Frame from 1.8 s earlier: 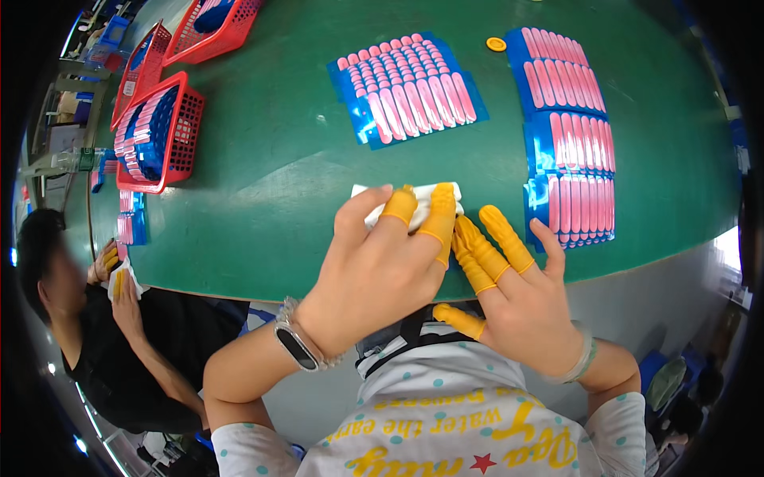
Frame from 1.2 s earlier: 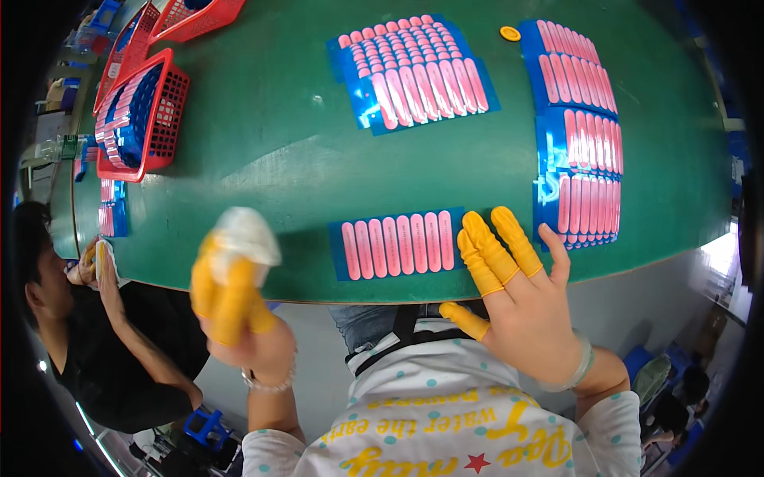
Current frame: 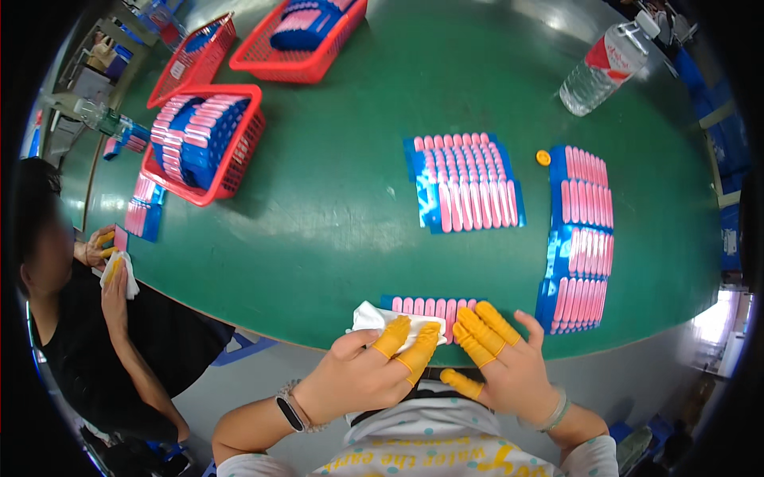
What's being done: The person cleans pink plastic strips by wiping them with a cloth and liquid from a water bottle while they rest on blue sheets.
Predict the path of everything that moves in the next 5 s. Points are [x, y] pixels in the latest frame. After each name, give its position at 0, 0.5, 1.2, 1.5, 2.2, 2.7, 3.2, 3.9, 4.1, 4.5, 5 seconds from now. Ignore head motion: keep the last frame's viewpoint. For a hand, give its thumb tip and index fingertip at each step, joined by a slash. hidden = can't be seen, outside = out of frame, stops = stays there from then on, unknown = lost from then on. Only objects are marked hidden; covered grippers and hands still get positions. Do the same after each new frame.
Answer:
white cloth: [394, 323] [321, 276] [280, 285] [292, 277] [274, 278] [274, 271] [314, 267] [401, 282] [395, 333] [404, 307] [413, 286]
blue sheet of pink strips: [434, 314] [429, 315] [424, 320] [435, 319] [564, 317] [571, 298] stops
blue sheet of pink strips: [477, 205] [477, 205] [477, 205] [477, 205] [477, 205] [477, 205] [442, 297] [445, 301] [429, 302] [434, 295] [439, 296]
left hand: [403, 362]/[424, 351] [319, 307]/[328, 287] [273, 305]/[236, 284] [292, 300]/[268, 279] [266, 295]/[233, 273] [266, 289]/[235, 267] [309, 295]/[309, 279] [402, 331]/[425, 305] [402, 372]/[418, 352] [410, 350]/[424, 323] [421, 336]/[436, 314]
right hand: [450, 373]/[460, 331] [446, 366]/[455, 323] [462, 370]/[468, 339] [463, 374]/[473, 341] [593, 345]/[595, 338] [583, 328]/[596, 299] [426, 376]/[456, 307] [435, 375]/[460, 315] [433, 370]/[454, 315] [437, 368]/[457, 317] [444, 365]/[472, 311]

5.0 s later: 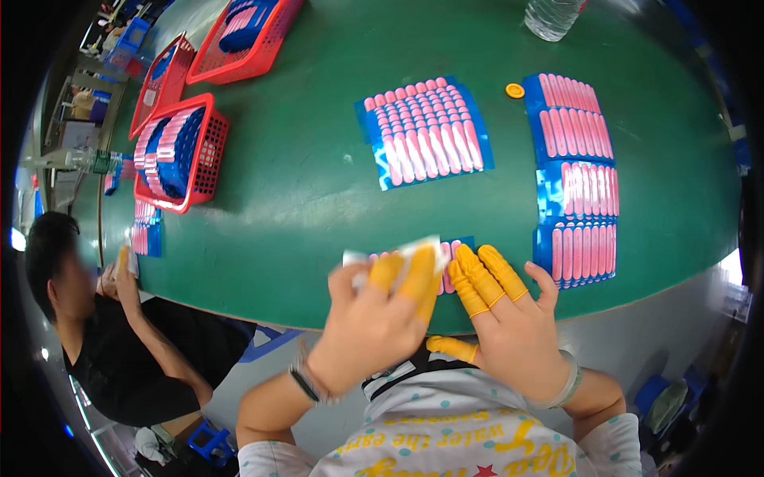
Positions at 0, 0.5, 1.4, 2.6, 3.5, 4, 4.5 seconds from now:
white cloth: [396, 255] [413, 238] [414, 296] [277, 270] [267, 264] [275, 253] [287, 254]
blue sheet of pink strips: [424, 262] [432, 265] [415, 264] [428, 266] [476, 341] [584, 251] [578, 251]
left hand: [411, 307]/[425, 282] [420, 293]/[437, 264] [422, 337]/[440, 310] [275, 295]/[235, 271] [261, 279]/[230, 259] [267, 271]/[238, 250] [288, 274]/[261, 252]
right hand: [439, 336]/[463, 275] [446, 336]/[472, 277] [461, 332]/[479, 279] [462, 334]/[492, 283] [509, 360]/[494, 343] [607, 289]/[609, 255] [428, 260]/[452, 173]

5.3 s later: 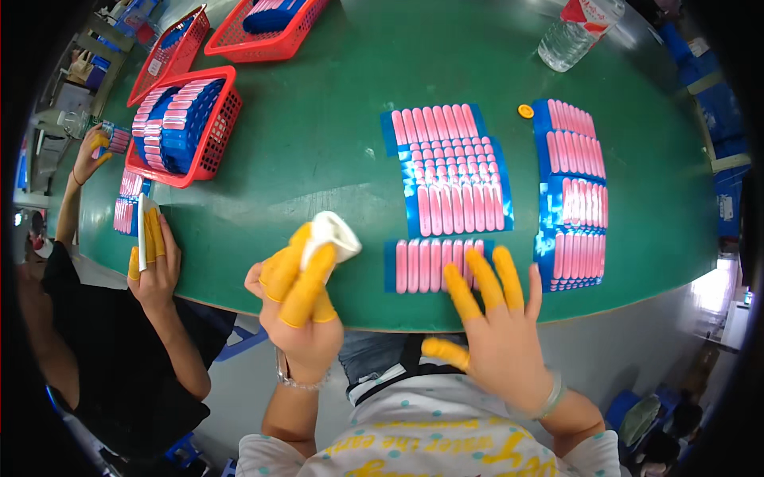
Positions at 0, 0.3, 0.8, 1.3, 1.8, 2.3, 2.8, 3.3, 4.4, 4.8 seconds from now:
white cloth: [331, 238] [381, 293] [383, 322] [387, 311] [395, 312] [405, 316] [423, 273] [435, 249] [289, 271] [283, 266]
blue sheet of pink strips: [438, 266] [428, 285] [419, 289] [420, 287] [419, 287] [417, 286] [411, 278] hidden [462, 301] [588, 208]
left hand: [318, 272]/[313, 247] [390, 331]/[406, 310] [390, 356]/[405, 338] [396, 350]/[412, 333] [408, 349]/[420, 329] [419, 349]/[432, 324] [433, 318]/[445, 291] [445, 299]/[460, 272] [283, 291]/[268, 274] [280, 284]/[263, 267]
right hand: [428, 334]/[463, 257] [426, 364]/[444, 297] [426, 364]/[441, 300] [436, 357]/[449, 294] [440, 353]/[454, 295] [445, 346]/[465, 291] [454, 342]/[473, 288] [458, 344]/[479, 289] [505, 350]/[488, 330] [616, 258]/[611, 236]

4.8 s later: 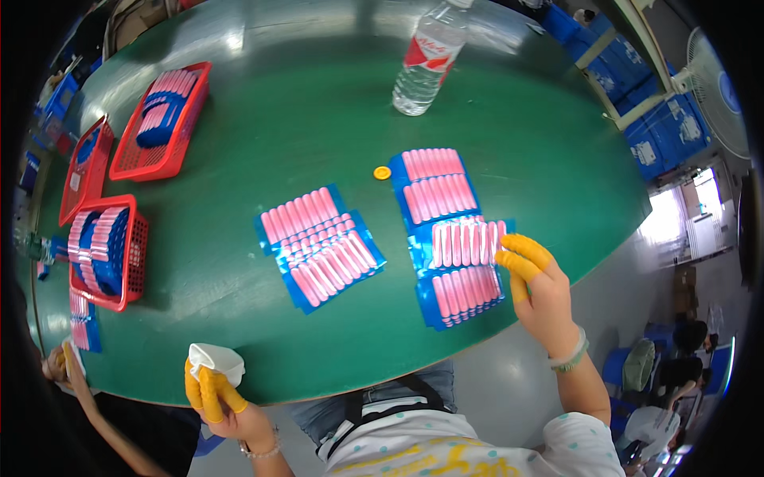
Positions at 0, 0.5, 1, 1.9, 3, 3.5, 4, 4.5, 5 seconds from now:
white cloth: [218, 363] [317, 370] [377, 330] [341, 346] [281, 319] [272, 313] [287, 248] [230, 259] [260, 305]
clear water bottle with red label: [430, 56] [430, 56] [430, 56] [430, 56] [430, 56] [430, 56] [438, 63] [326, 160] [318, 213]
left hand: [221, 378]/[203, 367] [300, 388]/[247, 349] [331, 376]/[339, 362] [326, 384]/[308, 350] [274, 351]/[233, 314] [273, 347]/[258, 323] [276, 282]/[252, 232] [246, 311]/[199, 252] [271, 342]/[229, 298]
right hand: [515, 275]/[499, 260] [416, 355]/[401, 305] [365, 358]/[348, 297] [349, 390]/[314, 314] unknown

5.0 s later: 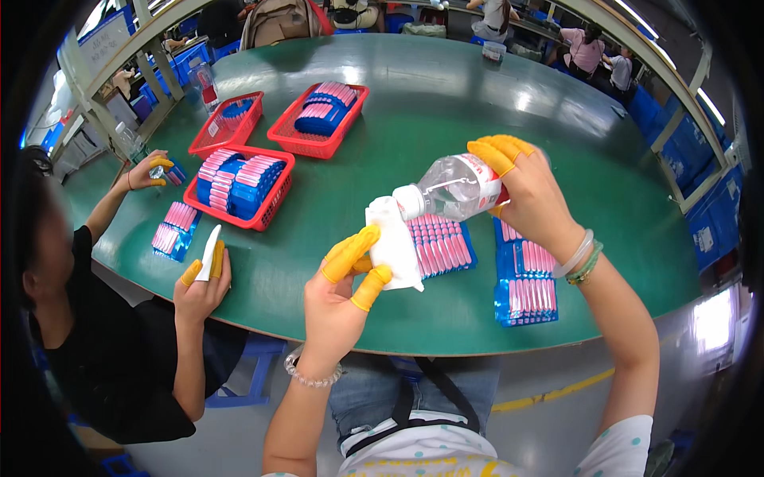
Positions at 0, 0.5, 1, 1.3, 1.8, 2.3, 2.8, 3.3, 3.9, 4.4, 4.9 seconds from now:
white cloth: [394, 244] [374, 237] [361, 215] [382, 232] [408, 152] [344, 237] [349, 258] [398, 297] [397, 315] [406, 308] [412, 320]
clear water bottle with red label: [463, 185] [463, 193] [460, 187] [456, 170] [456, 135] [519, 120] [514, 159] stops
blue sheets of pink strips: [443, 254] [443, 254] [443, 254] [443, 254] [443, 254] [443, 254] [443, 254] [420, 324] [423, 321] [425, 319] [419, 316]
left hand: [387, 276]/[373, 232] [375, 266]/[354, 226] [366, 240]/[339, 206] [383, 257]/[361, 220] [397, 181]/[371, 129] [331, 252]/[322, 231] [341, 273]/[333, 252] [370, 321]/[388, 295] [391, 340]/[412, 316] [397, 336]/[422, 314] [408, 345]/[426, 321]
right hand: [488, 199]/[474, 148] [493, 194]/[464, 159] [490, 186]/[460, 154] [487, 172]/[458, 138] [456, 186]/[455, 131] [511, 128]/[525, 111] [532, 150]/[558, 135] [434, 385]/[441, 333] [434, 385]/[437, 339] [440, 380]/[444, 339] [446, 373]/[453, 329]

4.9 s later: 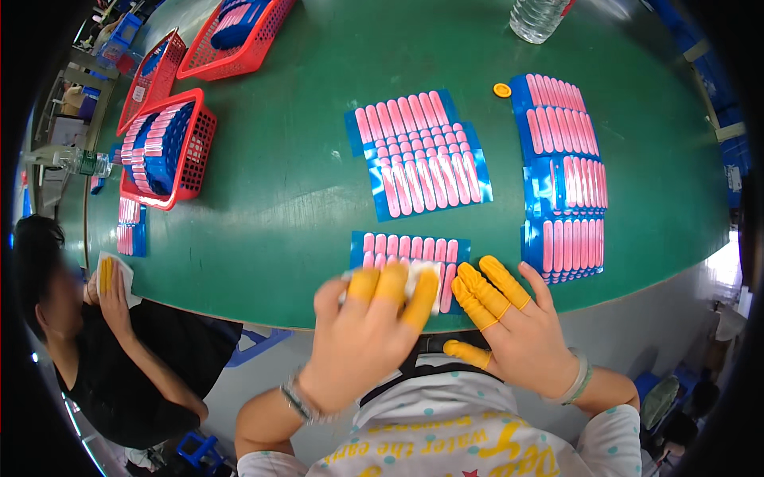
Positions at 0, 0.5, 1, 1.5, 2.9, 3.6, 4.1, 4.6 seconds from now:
white cloth: [403, 280] [411, 269] [403, 282] [398, 299] [374, 334] [318, 325] [306, 288] [268, 253]
left hand: [401, 315]/[423, 281] [400, 308]/[427, 276] [403, 315]/[425, 280] [407, 339]/[431, 303] [360, 357]/[386, 335] [305, 349]/[325, 324] [295, 318]/[308, 289] [261, 277]/[240, 261]
right hand: [454, 348]/[462, 288] [457, 350]/[465, 292] [460, 344]/[466, 291] [462, 342]/[467, 293] [470, 338]/[464, 292] [469, 339]/[471, 290] [481, 338]/[478, 327] [472, 345]/[455, 332]

